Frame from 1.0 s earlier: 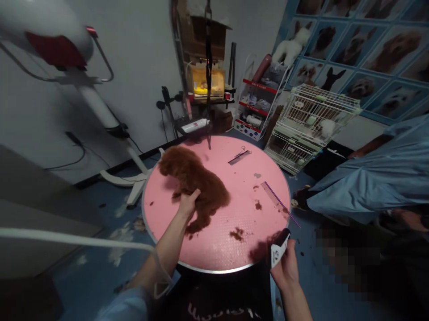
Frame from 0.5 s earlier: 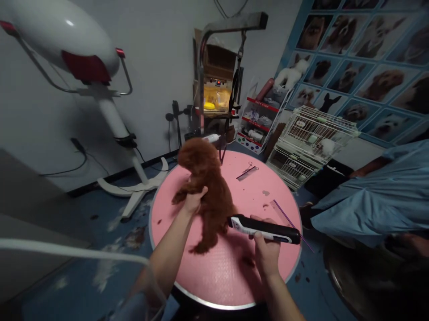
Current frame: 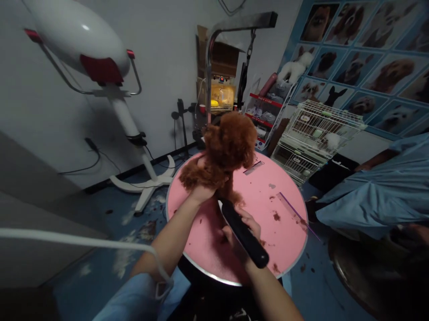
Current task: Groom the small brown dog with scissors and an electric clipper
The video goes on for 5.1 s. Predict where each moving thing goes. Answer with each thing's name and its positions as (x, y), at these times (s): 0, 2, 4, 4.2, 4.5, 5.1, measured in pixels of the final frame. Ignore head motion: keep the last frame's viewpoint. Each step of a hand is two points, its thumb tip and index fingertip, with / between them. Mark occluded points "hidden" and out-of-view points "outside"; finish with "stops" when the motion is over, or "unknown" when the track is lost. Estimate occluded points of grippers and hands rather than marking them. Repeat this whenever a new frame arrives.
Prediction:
small brown dog: (220, 162) (213, 173) hidden (201, 184) (215, 194) (233, 189)
black and white electric clipper: (243, 234) (210, 254) (206, 239) (217, 267) (268, 273) (265, 220)
left hand: (228, 177)/(218, 166) (217, 188)/(204, 168) unknown
right hand: (224, 228)/(240, 219) (202, 245)/(203, 237) (204, 244)/(204, 231) (217, 277)/(211, 258) (258, 276)/(259, 260) (251, 224)/(254, 217)

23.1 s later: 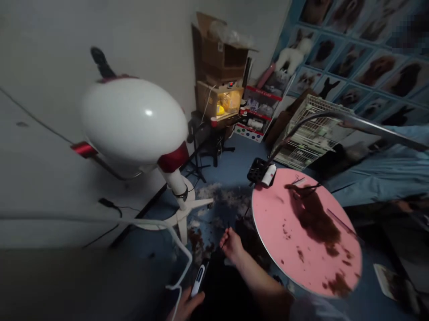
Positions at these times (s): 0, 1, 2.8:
black and white electric clipper: (198, 281) outside hidden
purple tail comb: (340, 223) (340, 223) (339, 214)
left hand: (204, 284)/(202, 289) outside (264, 233)/(262, 232)
right hand: (222, 223)/(221, 233) (252, 297)/(254, 306) (346, 223)/(347, 221)

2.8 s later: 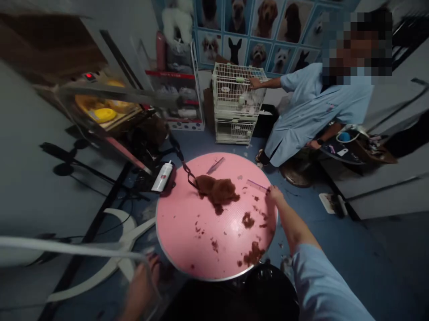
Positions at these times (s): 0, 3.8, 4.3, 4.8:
right hand: (266, 192)/(268, 189) (343, 154)/(343, 155) (344, 147)/(343, 148) (349, 147)/(348, 153)

